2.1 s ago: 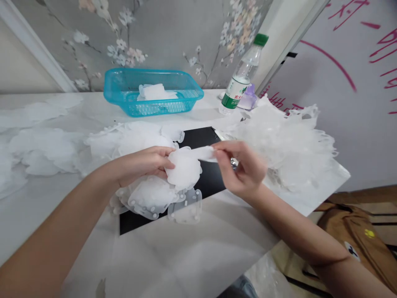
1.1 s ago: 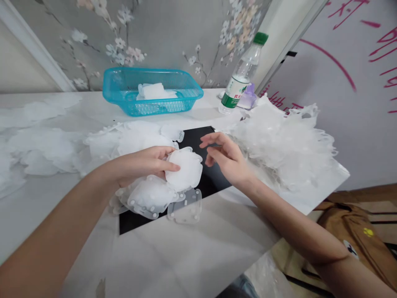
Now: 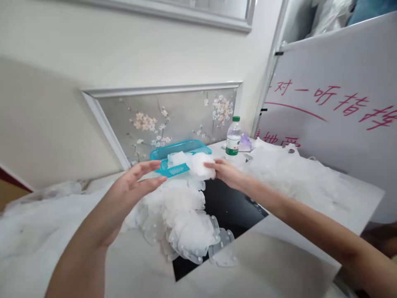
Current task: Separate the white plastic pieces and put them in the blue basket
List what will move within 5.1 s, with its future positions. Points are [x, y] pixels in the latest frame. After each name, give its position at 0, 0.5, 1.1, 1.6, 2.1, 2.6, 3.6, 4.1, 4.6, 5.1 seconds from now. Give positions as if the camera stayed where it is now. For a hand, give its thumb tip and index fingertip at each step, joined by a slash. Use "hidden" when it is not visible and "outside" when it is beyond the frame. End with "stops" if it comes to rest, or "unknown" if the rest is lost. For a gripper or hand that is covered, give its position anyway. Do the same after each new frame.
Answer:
stack of white plastic pieces: [201, 165] [185, 158] stops
bunch of translucent white plastic pieces: hidden hidden [187, 190] [198, 188] [201, 191] [205, 192] [208, 192] [199, 194] [200, 187] [200, 188]
left hand: [164, 176]/[160, 165] [101, 180]/[113, 170] [195, 196]/[192, 191] [197, 185]/[193, 186] [202, 194]/[201, 187] [203, 199]/[205, 198] [203, 194]/[200, 186] [192, 188]/[191, 189] [204, 196]/[189, 175] [206, 199]/[201, 188]

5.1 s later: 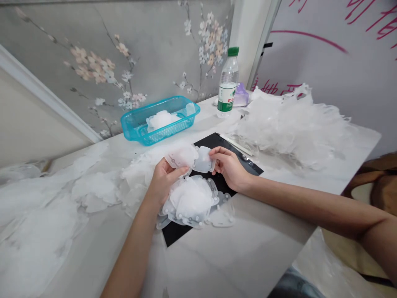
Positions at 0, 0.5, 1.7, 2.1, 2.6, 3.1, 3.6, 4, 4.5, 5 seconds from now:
bunch of translucent white plastic pieces: [182, 156] [183, 158] [179, 157] [178, 152] [193, 163] [189, 159] [187, 158] [187, 158] [190, 162] [192, 162]
left hand: [191, 168]/[184, 156] [184, 163]/[183, 156] [171, 157]/[173, 155] [169, 154]/[174, 150] [199, 168]/[195, 159] [193, 164]/[190, 160] [184, 161]/[184, 157] [184, 162]/[183, 160] [184, 162]/[186, 157] [185, 163]/[187, 158]
right hand: [211, 157]/[213, 155] [210, 159]/[211, 157] [217, 164]/[216, 150] [216, 165]/[214, 152] [209, 166]/[206, 152] [201, 169]/[209, 164] [197, 219]/[186, 192] [194, 195]/[197, 183] [195, 169]/[204, 161] [207, 167]/[203, 164]

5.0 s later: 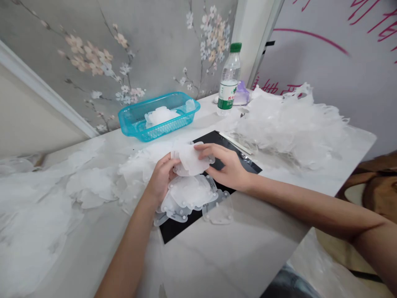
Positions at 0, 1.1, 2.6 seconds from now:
right hand: [206, 165]/[202, 161] [193, 205]/[190, 195] [205, 155]/[207, 161]

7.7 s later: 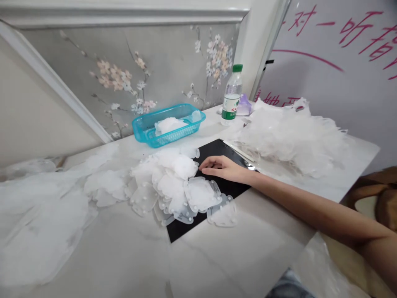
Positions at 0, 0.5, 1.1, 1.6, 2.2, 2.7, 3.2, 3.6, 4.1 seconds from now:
stack of white plastic pieces: [201, 194] [199, 191] [207, 159] [195, 170] [201, 176] [198, 174] [198, 170] [199, 170] [207, 160]
right hand: [200, 171]/[199, 170] [210, 204]/[195, 187] [216, 150]/[214, 155] [206, 190]/[200, 180] [214, 161]/[219, 162] [226, 140]/[228, 146] [215, 149]/[212, 159] [205, 171]/[204, 171] [210, 167]/[206, 161]

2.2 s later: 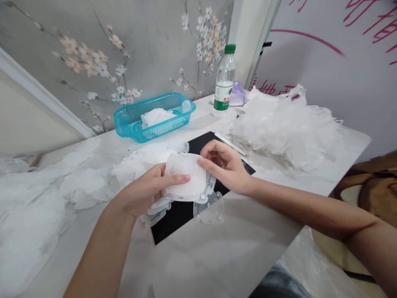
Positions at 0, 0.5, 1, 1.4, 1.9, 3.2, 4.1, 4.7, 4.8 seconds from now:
stack of white plastic pieces: [185, 177] [183, 174] [183, 169] [184, 169] [193, 159] [189, 171] [191, 174] [189, 170] [189, 171]
left hand: [192, 185]/[195, 172] [191, 184]/[189, 170] [188, 179]/[188, 168] [187, 169]/[182, 159] [193, 156]/[194, 155] [197, 180]/[199, 172] [190, 179]/[200, 167] [191, 182]/[196, 171] [187, 183]/[192, 173]
right hand: [198, 160]/[204, 161] [213, 136]/[216, 142] [201, 146]/[199, 157] [189, 171]/[190, 170] [196, 167]/[191, 159] [195, 165]/[188, 154] [218, 140]/[210, 143] [197, 155]/[200, 162] [197, 156]/[200, 163]

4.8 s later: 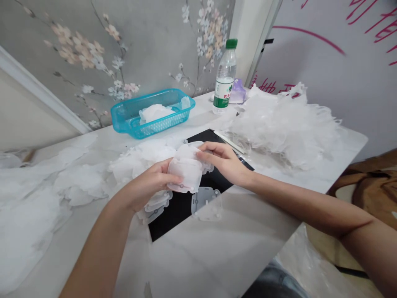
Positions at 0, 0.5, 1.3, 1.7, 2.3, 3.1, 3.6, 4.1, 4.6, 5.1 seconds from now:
stack of white plastic pieces: [187, 168] [192, 158] [192, 169] [188, 170] [152, 126] [155, 113] stops
small bunch of white plastic pieces: hidden hidden hidden hidden hidden [124, 173] [121, 184] [113, 165] [178, 174] [179, 171]
right hand: [195, 153]/[198, 160] [199, 150]/[201, 157] [199, 156]/[206, 163] [191, 173]/[197, 162] [155, 126]/[162, 113] [191, 164]/[190, 157] [207, 202]/[188, 178] [202, 197]/[192, 187] [195, 165]/[195, 165] [194, 161]/[196, 161]

